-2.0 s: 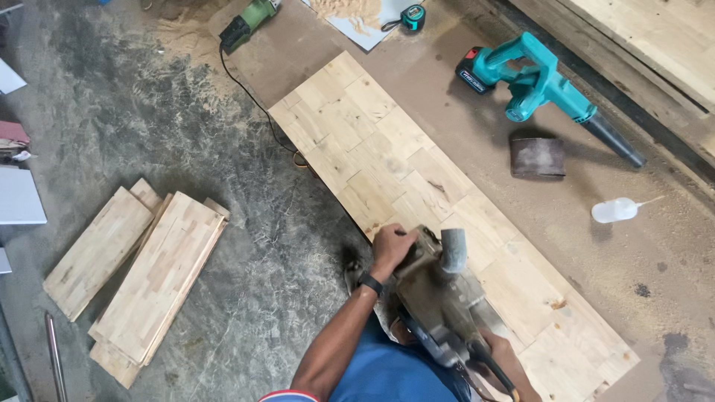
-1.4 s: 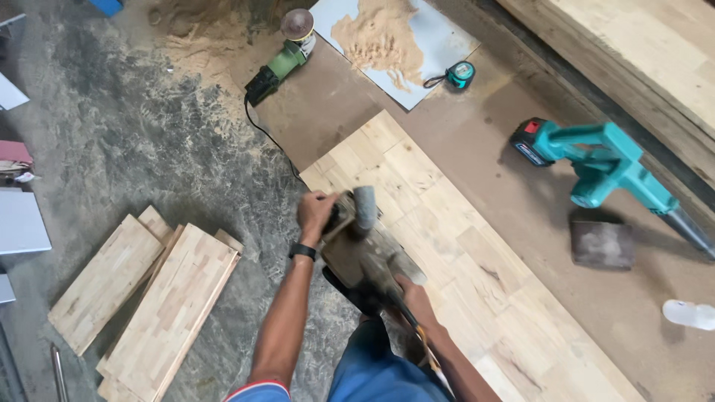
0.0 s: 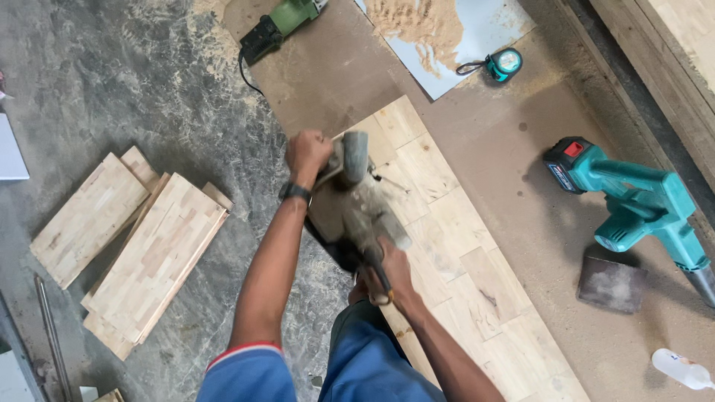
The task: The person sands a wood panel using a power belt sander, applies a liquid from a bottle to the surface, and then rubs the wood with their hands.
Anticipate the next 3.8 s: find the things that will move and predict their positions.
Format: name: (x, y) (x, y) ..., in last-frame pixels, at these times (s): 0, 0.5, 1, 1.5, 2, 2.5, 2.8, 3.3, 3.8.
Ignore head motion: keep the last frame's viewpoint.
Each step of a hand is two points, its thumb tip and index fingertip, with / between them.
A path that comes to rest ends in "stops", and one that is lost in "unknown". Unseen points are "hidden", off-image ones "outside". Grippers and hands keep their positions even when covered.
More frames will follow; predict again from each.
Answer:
gray belt sander: (351, 210) (333, 208) (373, 146) (400, 138) (430, 140) (428, 134) (377, 148) (322, 183) (367, 153)
left hand: (322, 142)/(321, 144) (299, 144)/(299, 150) (346, 73)/(343, 83) (384, 66)/(380, 70) (421, 66)/(413, 60) (415, 57)/(409, 56) (356, 84)/(349, 87) (280, 114)/(286, 120) (341, 85)/(334, 88)
right hand: (367, 264)/(373, 246) (348, 259)/(352, 249) (391, 197)/(390, 183) (402, 198)/(405, 181) (440, 203)/(455, 199) (438, 192)/(441, 192) (392, 194)/(393, 190) (344, 223)/(341, 208) (385, 207)/(388, 189)

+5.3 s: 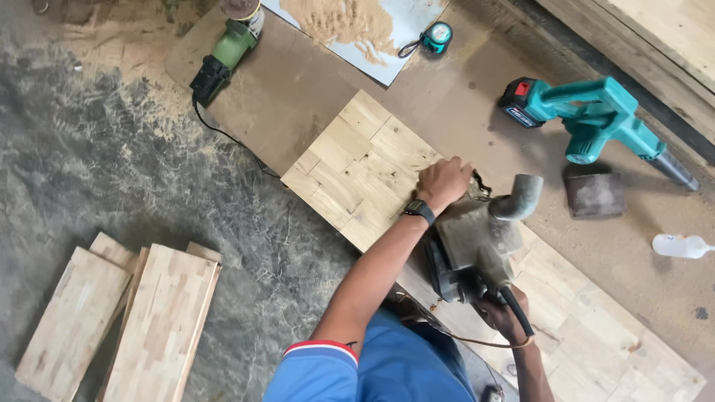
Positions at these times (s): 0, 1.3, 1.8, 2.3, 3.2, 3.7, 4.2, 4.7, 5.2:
gray belt sander: (475, 248) (468, 246) (477, 246) (485, 247) (474, 234) (473, 233) (476, 239) stops
left hand: (473, 165)/(460, 171) (367, 214)/(345, 181) (324, 46)/(326, 59) (346, 24)/(340, 26) (358, 125)/(354, 122) (361, 123)/(352, 119) stops
right hand: (474, 300)/(488, 297) (452, 291)/(463, 297) unknown

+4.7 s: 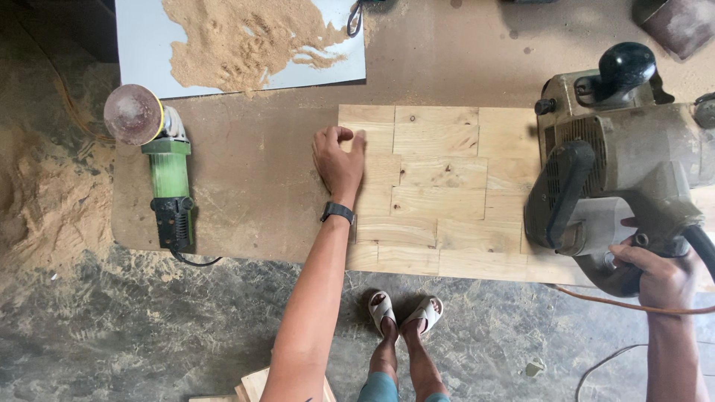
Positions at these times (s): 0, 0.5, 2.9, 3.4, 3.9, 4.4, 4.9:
small white plastic glue bottle with nozzle: hidden hidden hidden (477, 259) (371, 203) (353, 193) (346, 194)
left hand: (362, 134)/(350, 138) (361, 137)/(350, 139) (343, 133)/(335, 130) (291, 194)/(280, 175) (299, 192)/(284, 175) stops

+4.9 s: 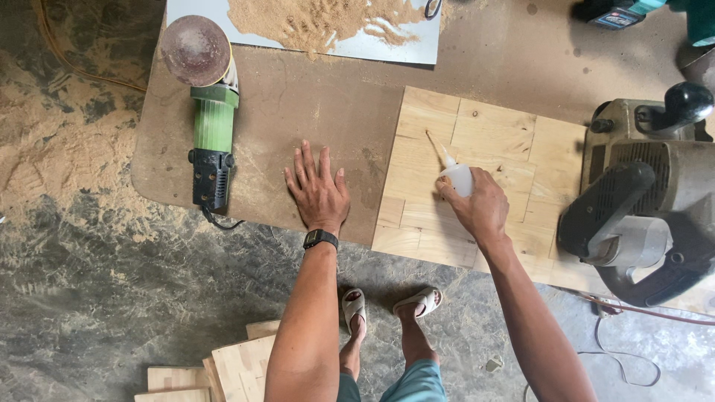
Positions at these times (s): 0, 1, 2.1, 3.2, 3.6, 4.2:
small white plastic glue bottle with nozzle: (457, 180) (456, 180) (535, 157) (530, 157) stops
left hand: (340, 170)/(326, 149) (340, 170)/(326, 150) (337, 161)/(324, 150) (426, 126)/(421, 129) stops
right hand: (440, 188)/(464, 176) (439, 187)/(465, 176) (505, 152)/(551, 151) (500, 153)/(544, 152) stops

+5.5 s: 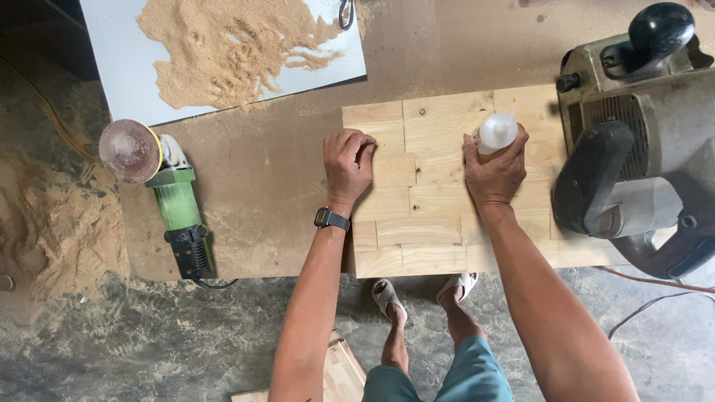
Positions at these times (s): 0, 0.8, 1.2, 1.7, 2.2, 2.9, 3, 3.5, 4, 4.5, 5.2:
gray belt sander: (639, 145) (639, 145) (639, 145) (639, 145) (639, 145) (639, 145) (639, 145) (639, 145) (639, 145) (639, 145) (623, 154)
small white plastic glue bottle with nozzle: (496, 133) (496, 133) (496, 134) (500, 131) (497, 132) (502, 132) (498, 132) (505, 35) outside outside outside
left hand: (375, 141)/(373, 144) (382, 165)/(375, 143) (272, 124)/(267, 111) (267, 97)/(268, 103) (375, 139)/(374, 142) (293, 154)/(286, 151) (306, 172)/(276, 160) (319, 171)/(284, 153) (326, 174)/(288, 151) (289, 150)/(261, 131) (502, 141)/(495, 137)
right hand: (466, 137)/(511, 125) (465, 137)/(512, 124) (468, 139)/(513, 125) (467, 138)/(514, 124) (466, 138)/(513, 124) (468, 138)/(517, 126) (463, 138)/(511, 123) (475, 51)/(509, 41) (455, 1)/outside (532, 308)/(544, 326) (639, 248)/(641, 220)

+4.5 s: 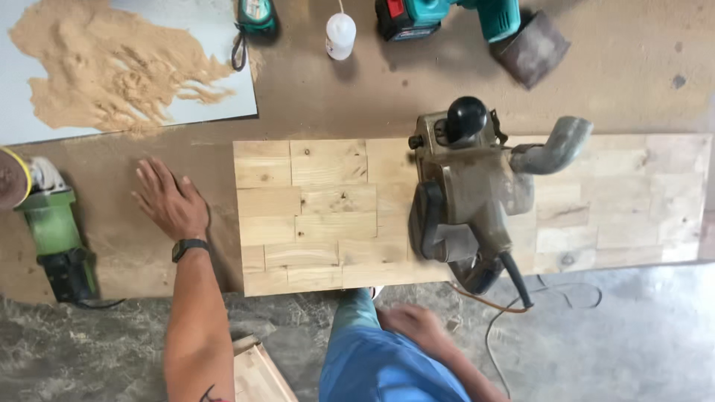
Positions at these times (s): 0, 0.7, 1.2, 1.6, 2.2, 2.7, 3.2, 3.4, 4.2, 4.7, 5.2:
gray belt sander: (471, 195) (459, 197) (463, 212) (446, 256) (352, 290) (302, 264) (272, 187) (278, 153) (272, 199) (269, 268) (266, 273)
left hand: (184, 175)/(153, 158) (373, 178)/(370, 174) (419, 173)/(394, 162) (385, 241)/(381, 255) (272, 282)/(277, 294) (211, 264)/(211, 269) (180, 168)/(178, 176) (185, 124)/(185, 133) (179, 183)/(181, 189) (169, 273)/(181, 268) (173, 287)/(171, 282)
right hand: (387, 316)/(396, 329) (462, 268)/(465, 246) (527, 256)/(518, 241) (502, 259)/(497, 255) (411, 302)/(402, 284) (367, 277)/(353, 260) (344, 201)/(337, 195) (351, 183)/(344, 171) (342, 212)/(332, 207) (337, 277)/(323, 263) (334, 265)/(317, 269)

